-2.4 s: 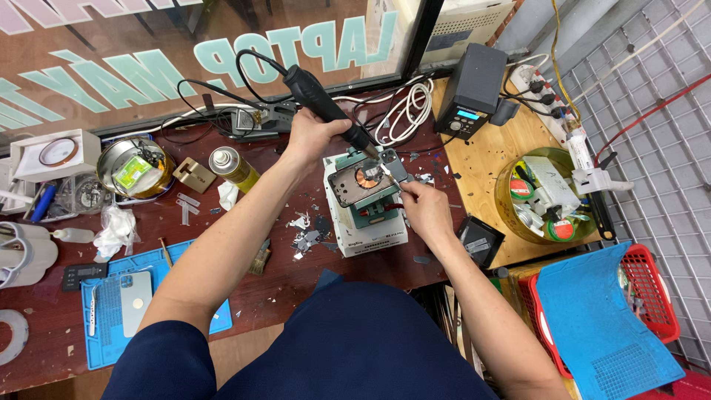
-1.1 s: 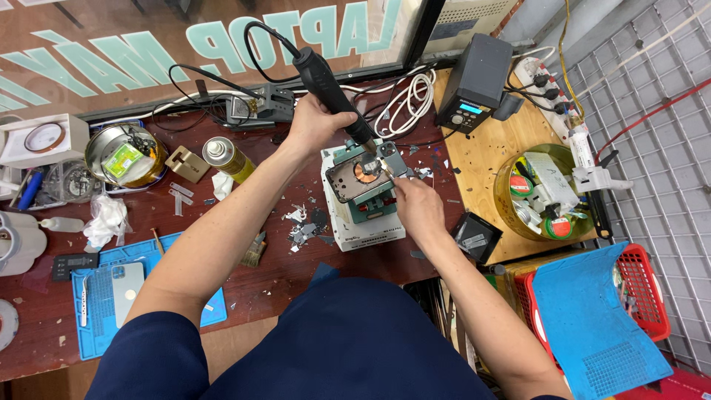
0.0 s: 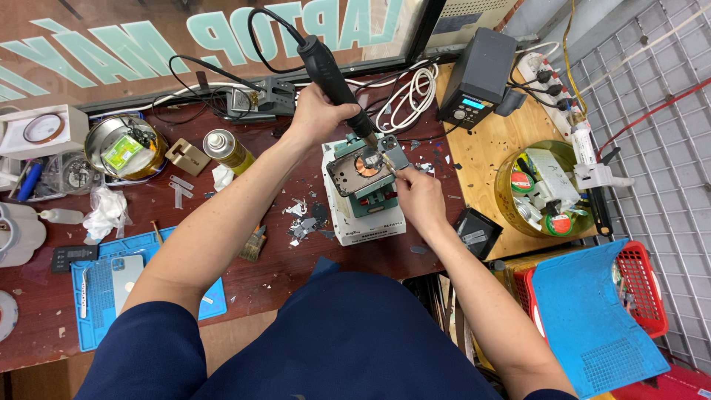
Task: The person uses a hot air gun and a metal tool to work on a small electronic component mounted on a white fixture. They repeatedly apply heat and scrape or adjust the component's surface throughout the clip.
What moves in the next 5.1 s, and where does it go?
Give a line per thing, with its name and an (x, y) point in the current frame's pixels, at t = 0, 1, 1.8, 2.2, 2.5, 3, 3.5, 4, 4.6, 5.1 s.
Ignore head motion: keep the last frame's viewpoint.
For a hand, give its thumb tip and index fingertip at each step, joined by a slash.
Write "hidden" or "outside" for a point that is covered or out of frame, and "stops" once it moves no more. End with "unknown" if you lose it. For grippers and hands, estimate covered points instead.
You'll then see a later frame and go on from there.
black hot air gun: (336, 88) (320, 87) (335, 89) (316, 81) (317, 89) (325, 88) (331, 87) (333, 88) (333, 88) (322, 89)
left hand: (355, 110)/(344, 97) (343, 107)/(332, 98) (357, 111)/(346, 97) (340, 103)/(333, 96) (340, 110)/(330, 100) (348, 110)/(338, 98) (355, 110)/(347, 97) (357, 111)/(346, 97) (357, 112)/(345, 99) (346, 110)/(333, 98)

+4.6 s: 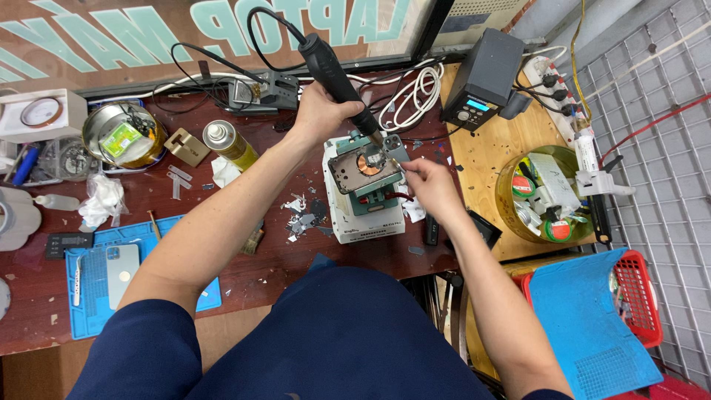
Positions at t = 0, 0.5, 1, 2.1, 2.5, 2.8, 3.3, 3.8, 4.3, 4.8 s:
black hot air gun: (337, 83) (325, 84) (325, 86) (328, 84) (249, 102) (237, 113) (275, 87) (307, 90) (309, 93) (314, 90)
thin metal scraping tool: (399, 167) (391, 161) (389, 159) (390, 161) (386, 161) (373, 169) (401, 163) (382, 154) (376, 153) (383, 156)
left hand: (360, 109)/(349, 95) (348, 106)/(336, 93) (349, 110)/(338, 98) (350, 107)/(339, 94) (272, 122)/(262, 111) (261, 130)/(251, 124) (301, 105)/(289, 93) (333, 107)/(322, 98) (334, 111)/(324, 100) (340, 112)/(327, 97)
right hand: (406, 175)/(400, 167) (405, 173)/(399, 164) (407, 173)/(401, 166) (400, 171)/(397, 165) (393, 168)/(392, 160) (380, 176)/(377, 168) (407, 176)/(405, 165) (395, 165)/(392, 159) stops

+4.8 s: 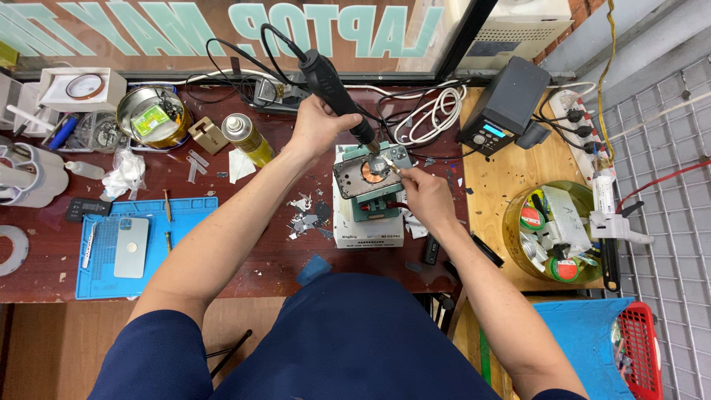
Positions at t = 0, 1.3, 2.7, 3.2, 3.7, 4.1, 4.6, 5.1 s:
black hot air gun: (336, 97) (319, 101) (301, 98) (325, 101) (299, 95) (280, 107) (268, 116) (291, 120)
thin metal scraping tool: (394, 169) (394, 167) (393, 168) (389, 167) (407, 164) (403, 170) (404, 177) (393, 188)
left hand: (358, 121)/(347, 105) (343, 121)/(332, 110) (326, 117)/(314, 109) (346, 123)/(339, 115) (323, 117)/(313, 109) (306, 125)/(296, 111) (289, 134)/(282, 119) (312, 137)/(307, 119)
right hand: (404, 179)/(402, 172) (407, 178)/(403, 172) (405, 180)/(403, 173) (403, 178)/(399, 170) (413, 173)/(412, 163) (413, 181)/(411, 170) (417, 196)/(415, 183) (406, 204)/(403, 192)

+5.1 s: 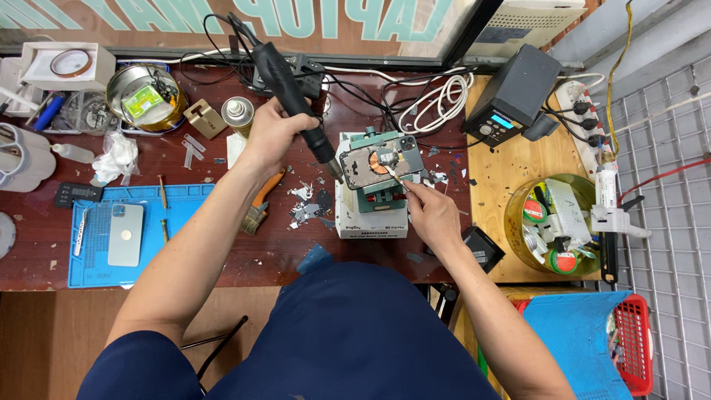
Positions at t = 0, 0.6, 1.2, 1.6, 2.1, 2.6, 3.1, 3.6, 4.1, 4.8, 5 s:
black hot air gun: (293, 104) (302, 108) (281, 132) (284, 136) (293, 126) (314, 113) (317, 118) (314, 113) (332, 94) (339, 93) (334, 90)
thin metal scraping tool: (397, 178) (389, 177) (424, 193) (432, 173) (420, 119) (435, 189) (428, 199) (428, 200) (388, 193) stops
left hand: (315, 123)/(309, 104) (323, 125)/(317, 111) (301, 146)/(294, 131) (304, 150)/(298, 134) (306, 143)/(303, 131) (324, 132)/(326, 116) (328, 138)/(328, 122) (328, 134)/(324, 121) (351, 116)/(342, 107) (356, 113)/(347, 101) (353, 111)/(345, 98)
right hand: (409, 194)/(406, 182) (399, 192)/(397, 179) (413, 197)/(418, 195) (417, 172)/(417, 178) (411, 130)/(419, 127) (421, 191)/(423, 187) (416, 201)/(426, 215) (425, 206)/(434, 196) (388, 211)/(392, 197) (389, 206)/(392, 195) (391, 205)/(394, 193)

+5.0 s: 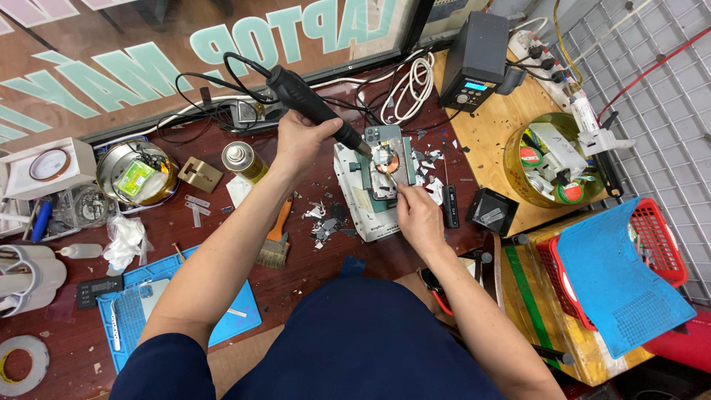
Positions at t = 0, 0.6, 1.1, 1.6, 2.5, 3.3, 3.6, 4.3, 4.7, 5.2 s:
black hot air gun: (313, 108) (313, 112) (312, 113) (306, 117) (312, 118) (301, 124) (302, 124) (294, 130) (275, 154) (278, 132)
thin metal scraping tool: (393, 181) (396, 181) (396, 178) (389, 184) (389, 177) (401, 170) (399, 165) (418, 141) (402, 146) (412, 166)
left hand: (338, 122)/(325, 113) (335, 125)/(323, 117) (335, 129)/(323, 120) (327, 130)/(316, 122) (333, 130)/(322, 124) (323, 139)/(314, 127) (325, 140)/(315, 128) (316, 144)/(305, 132) (297, 167)/(288, 158) (302, 142)/(291, 127)
right hand: (401, 196)/(399, 184) (404, 191)/(401, 181) (404, 191)/(402, 183) (399, 198)/(398, 189) (398, 192)/(395, 182) (410, 176)/(408, 169) (411, 176)/(407, 166) (426, 154)/(427, 148) (407, 155)/(410, 150) (421, 175)/(416, 164)

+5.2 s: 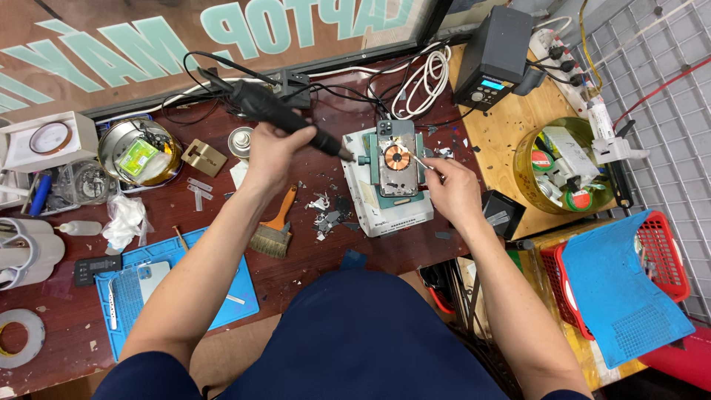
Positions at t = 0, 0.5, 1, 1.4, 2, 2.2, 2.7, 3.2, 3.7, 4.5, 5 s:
black hot air gun: (287, 119) (331, 102) (306, 104) (290, 113) (286, 127) (292, 132) (298, 135) (297, 134) (299, 136) (296, 141) (304, 142)
thin metal scraping tool: (421, 162) (409, 157) (406, 156) (401, 171) (395, 190) (395, 184) (392, 186) (395, 171) (415, 176) (427, 176) (410, 197)
left hand: (311, 131)/(300, 115) (353, 115)/(346, 110) (327, 120)/(318, 108) (314, 127)/(303, 115) (310, 146)/(299, 128) (315, 149)/(306, 132) (319, 151)/(311, 137) (318, 152)/(310, 138) (319, 152)/(311, 141) (316, 156)/(308, 143) (324, 158)/(316, 139)
right hand: (430, 172)/(425, 161) (422, 170)/(418, 161) (421, 171)/(416, 161) (411, 180)/(407, 171) (408, 209)/(404, 198) (403, 202)/(402, 189) (397, 200)/(396, 189) (397, 181)/(396, 171) (420, 189)/(420, 179) (429, 184)/(430, 174) (415, 210)/(414, 195)

